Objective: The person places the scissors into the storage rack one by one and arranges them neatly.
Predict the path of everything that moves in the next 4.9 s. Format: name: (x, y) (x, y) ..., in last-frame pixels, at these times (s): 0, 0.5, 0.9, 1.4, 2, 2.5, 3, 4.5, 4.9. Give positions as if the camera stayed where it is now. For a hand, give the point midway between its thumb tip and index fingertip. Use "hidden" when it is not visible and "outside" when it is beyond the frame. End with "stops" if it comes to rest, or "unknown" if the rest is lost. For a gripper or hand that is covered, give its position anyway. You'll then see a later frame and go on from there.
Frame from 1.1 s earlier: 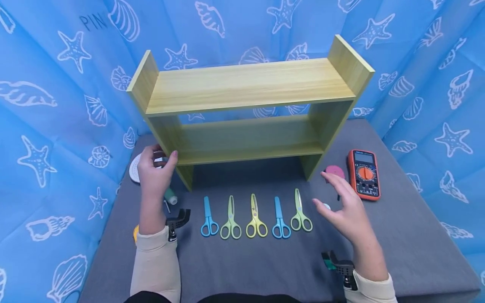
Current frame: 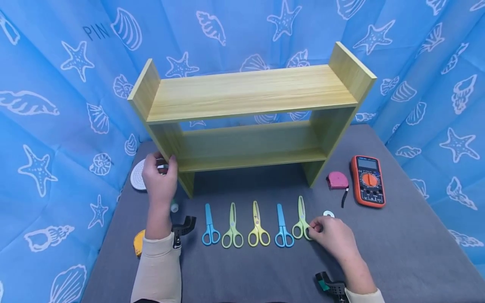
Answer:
light green scissors: (302, 222) (313, 217) (330, 205) (349, 171) (333, 87) (267, 49) (195, 72) (163, 99) (163, 99)
right hand: (315, 232) (329, 226) (348, 214) (371, 184) (358, 101) (290, 57) (213, 81) (203, 104) (244, 129)

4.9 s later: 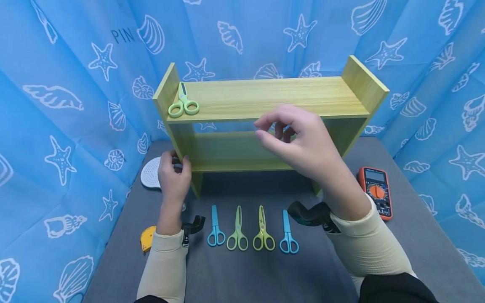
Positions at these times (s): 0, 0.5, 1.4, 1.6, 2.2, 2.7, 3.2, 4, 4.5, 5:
blue scissors: (287, 234) (287, 234) (287, 234) (287, 234) (287, 232) (297, 227) (313, 213) (337, 167) (318, 110) (269, 77)
right hand: (263, 132) (294, 157) (305, 216) (302, 224) (298, 242) (309, 237) (326, 222) (355, 180) (334, 122) (286, 89)

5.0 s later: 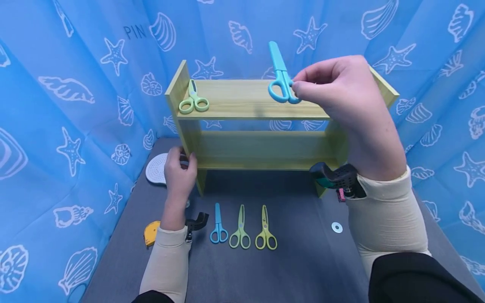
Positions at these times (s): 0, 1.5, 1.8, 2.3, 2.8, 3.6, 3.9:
blue scissors: (282, 77) (220, 96) stops
right hand: (298, 88) (236, 90) (251, 90) (293, 113) (312, 154) (292, 215) (285, 228)

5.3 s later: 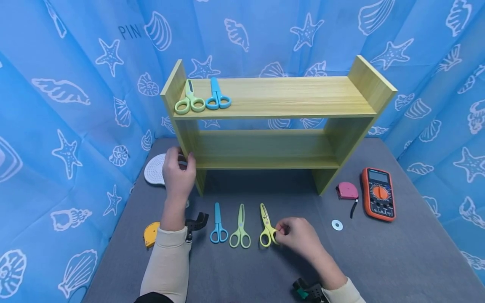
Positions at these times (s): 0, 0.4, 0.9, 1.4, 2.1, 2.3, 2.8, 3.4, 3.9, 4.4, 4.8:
yellow scissors: (268, 227) (280, 222) (305, 213) (329, 191) (335, 121) (317, 93) (258, 83) (245, 96) stops
right hand: (283, 235) (296, 229) (322, 221) (349, 201) (355, 131) (337, 103) (277, 90) (264, 97) (288, 93) (328, 128) (342, 160)

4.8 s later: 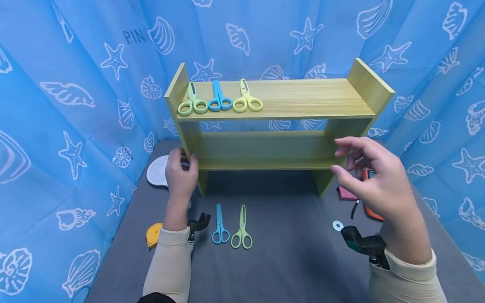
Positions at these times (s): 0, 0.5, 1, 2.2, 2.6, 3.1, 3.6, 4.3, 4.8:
light green scissors: (242, 231) (242, 231) (242, 231) (246, 229) (262, 230) (284, 219) (314, 206) (341, 158) (324, 107)
right hand: (341, 160) (326, 189) (293, 212) (258, 235) (275, 237) (299, 225) (329, 214) (359, 168) (341, 116)

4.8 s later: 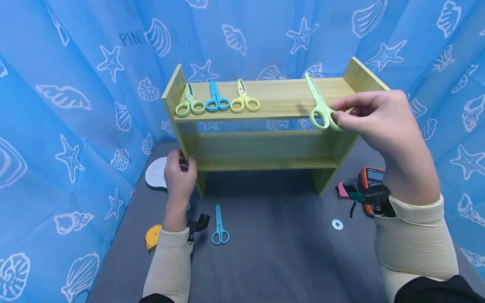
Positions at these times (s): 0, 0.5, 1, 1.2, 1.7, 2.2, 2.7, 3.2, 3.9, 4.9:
light green scissors: (321, 106) (278, 93) (273, 97) stops
blue scissors: (219, 227) (219, 227) (219, 227) (219, 227) (219, 227) (219, 227) (219, 227) (219, 227) (221, 229) (268, 222)
right hand: (338, 114) (295, 96) (294, 94) (307, 97) (312, 141) (294, 178) (262, 211) (234, 227) (234, 236) (282, 231)

